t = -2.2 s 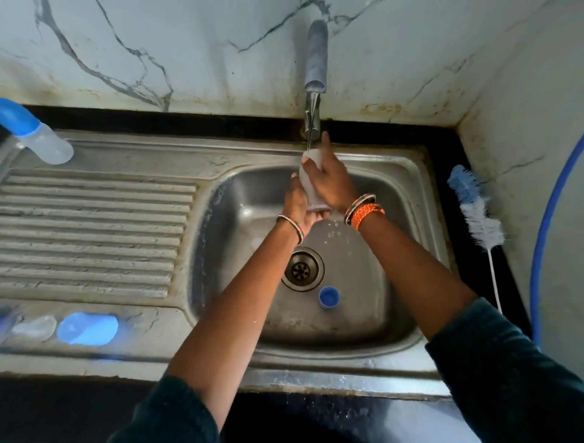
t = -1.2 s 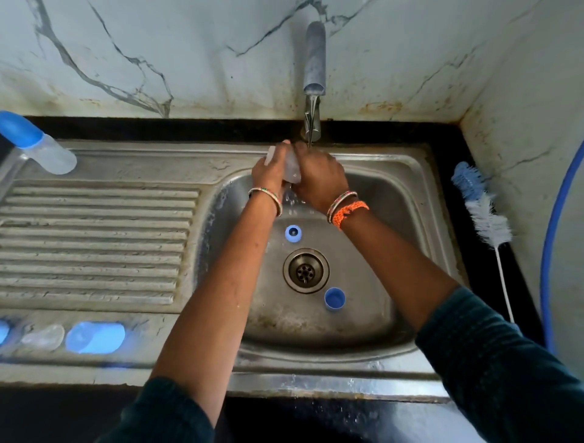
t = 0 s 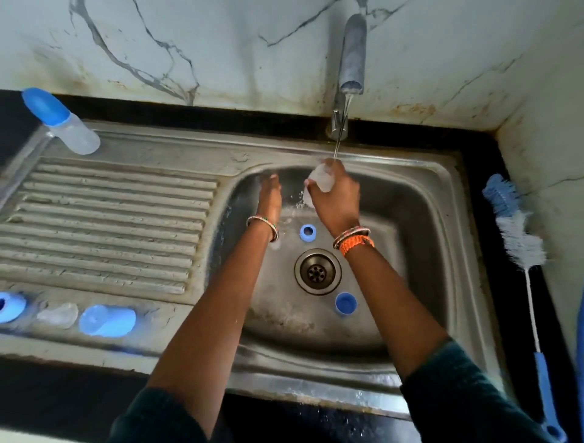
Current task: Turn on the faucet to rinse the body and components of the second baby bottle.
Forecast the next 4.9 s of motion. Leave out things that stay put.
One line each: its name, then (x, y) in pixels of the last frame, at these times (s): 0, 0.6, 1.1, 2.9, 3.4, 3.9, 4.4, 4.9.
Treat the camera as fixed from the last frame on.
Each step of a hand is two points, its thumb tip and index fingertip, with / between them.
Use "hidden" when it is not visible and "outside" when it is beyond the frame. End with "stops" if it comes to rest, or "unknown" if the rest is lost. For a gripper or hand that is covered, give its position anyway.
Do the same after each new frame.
clear baby bottle body: (318, 183) (343, 174) (320, 184) (320, 189) (328, 175) (316, 179) (321, 180) (327, 181)
left hand: (276, 176)/(282, 177) (353, 182)/(344, 156) (296, 181)/(308, 190) (301, 184)/(324, 188) (303, 181)/(322, 184) (296, 185)/(317, 190) (299, 175)/(323, 185) (312, 181)/(327, 183)
right hand: (309, 181)/(322, 166) (350, 174)/(327, 175) (333, 151)/(330, 161) (309, 162)/(310, 152) (321, 151)/(331, 152) (326, 166)/(332, 171) (312, 165)/(316, 166) (315, 170)/(341, 156)

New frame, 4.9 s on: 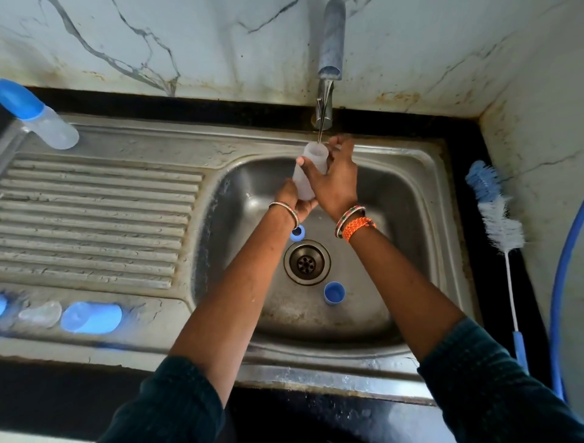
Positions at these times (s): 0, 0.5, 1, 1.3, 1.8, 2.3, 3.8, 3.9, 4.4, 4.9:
clear baby bottle body: (309, 171) (301, 175) (310, 167) (299, 168) (316, 158) (178, 206) outside stops
blue bottle screw ring: (297, 233) (297, 233) (297, 233) (297, 233) (297, 233) (297, 233) (297, 233) (297, 233) (295, 232) (297, 201)
left hand: (297, 172)/(313, 174) (264, 188)/(279, 187) (268, 196)/(285, 197) (279, 171)/(299, 180) (293, 138)/(310, 154) (129, 182)/(152, 195) outside outside (256, 211)/(255, 208) (282, 196)/(288, 193)
right hand: (299, 160)/(325, 145) (296, 169)/(309, 164) (303, 157)/(319, 153) (321, 150)/(313, 158) (322, 162)/(307, 170) (149, 181)/(148, 202) outside (2, 181)/(13, 186) (288, 234)/(289, 227) (294, 196)/(293, 191)

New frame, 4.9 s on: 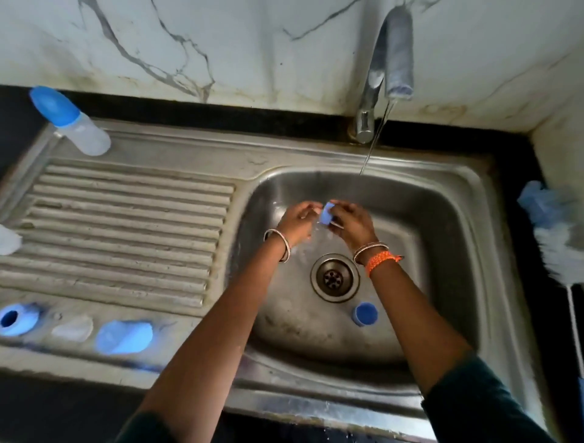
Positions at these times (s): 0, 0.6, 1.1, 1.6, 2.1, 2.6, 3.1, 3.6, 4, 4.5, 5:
blue bottle screw ring: (327, 214) (361, 167) (347, 169) (359, 158) (355, 151) (355, 167) (345, 174) (358, 175) (354, 181) (355, 156) (361, 176)
left hand: (317, 211)/(323, 208) (357, 158)/(369, 163) (344, 153)/(360, 165) (349, 150)/(364, 177) (343, 143)/(366, 159) (347, 156)/(369, 173) (334, 166)/(348, 184) (356, 171)/(371, 184) (350, 183)/(354, 181) (356, 179)/(363, 169) (360, 178)/(365, 184)
right hand: (328, 211)/(328, 206) (373, 150)/(359, 159) (348, 165)/(346, 172) (364, 160)/(357, 165) (357, 157)/(349, 160) (410, 196)/(368, 155) (370, 215)/(356, 172) (365, 182)/(362, 163) (361, 156)/(359, 171) (349, 165)/(356, 156) (367, 156)/(352, 179)

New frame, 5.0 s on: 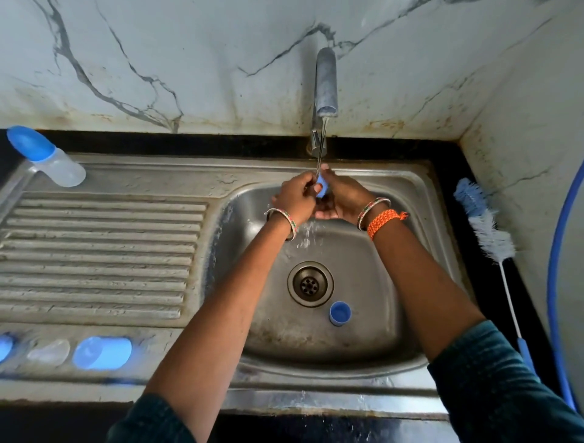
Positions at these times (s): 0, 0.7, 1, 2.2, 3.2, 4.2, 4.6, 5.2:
blue bottle screw ring: (320, 186) (325, 180) (314, 184) (323, 169) (310, 185) (310, 181) (320, 194) (321, 185)
left hand: (316, 187)/(321, 192) (323, 163)/(333, 179) (317, 184)/(318, 195) (321, 172)/(323, 176) (305, 190)/(309, 174) (304, 181)/(304, 173) (314, 174)/(323, 194) (279, 208)/(280, 206)
right hand: (319, 167)/(309, 188) (324, 155)/(315, 180) (313, 169)/(316, 190) (334, 157)/(311, 186) (322, 199)/(315, 174) (306, 175)/(306, 174) (321, 176)/(313, 200) (322, 182)/(316, 180)

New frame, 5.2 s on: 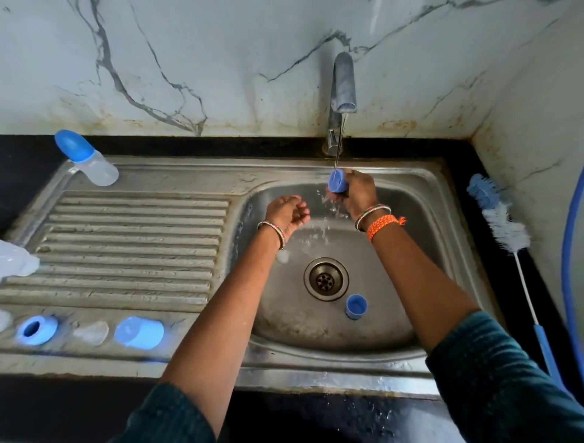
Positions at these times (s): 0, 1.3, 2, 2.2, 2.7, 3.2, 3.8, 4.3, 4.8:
blue bottle screw ring: (338, 181) (74, 268) (66, 277) stops
clear bottle nipple: (283, 257) (283, 257) (283, 257) (283, 257) hidden hidden (323, 278) (326, 196) (323, 183)
left hand: (298, 203)/(300, 200) outside (78, 243)/(82, 243) (208, 220)/(213, 221) (274, 228)/(275, 222) (274, 250)/(275, 253) (302, 274)/(304, 272) (317, 203)/(323, 203) (317, 172)/(317, 176)
right hand: (339, 177)/(333, 176) (62, 282)/(48, 240) (146, 235)/(133, 224) (277, 233)/(270, 231) (298, 228)/(292, 224) (298, 264)/(296, 256) (323, 275)/(330, 270) (329, 192)/(325, 197) (325, 172)/(324, 182)

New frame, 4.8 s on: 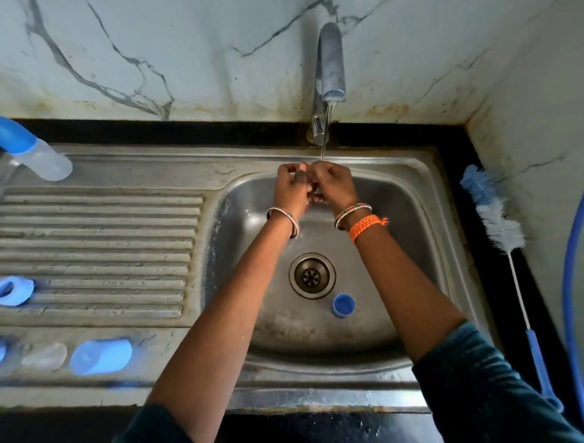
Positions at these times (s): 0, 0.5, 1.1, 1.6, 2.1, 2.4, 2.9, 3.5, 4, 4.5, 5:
clear bottle nipple: (308, 178) (307, 161) (326, 150) (316, 151) (313, 164) (312, 162) (302, 182) (318, 158) (307, 170) (313, 200) (296, 205)
left hand: (300, 166)/(301, 170) (305, 174)/(307, 159) (316, 151)/(318, 186) (305, 150)/(309, 154) (304, 161)/(307, 167) (299, 162)/(302, 186) (304, 169)/(298, 180) (307, 164)/(319, 169) (302, 179)/(311, 177) (285, 197)/(291, 198) (285, 203)/(296, 201)
right hand: (310, 166)/(308, 178) (311, 156)/(309, 168) (324, 147)/(322, 171) (309, 145)/(322, 168) (309, 169)/(308, 170) (299, 164)/(306, 171) (329, 196)/(305, 183) (309, 161)/(310, 172) (300, 174)/(314, 156) (305, 205)/(314, 197) (299, 197)/(300, 207)

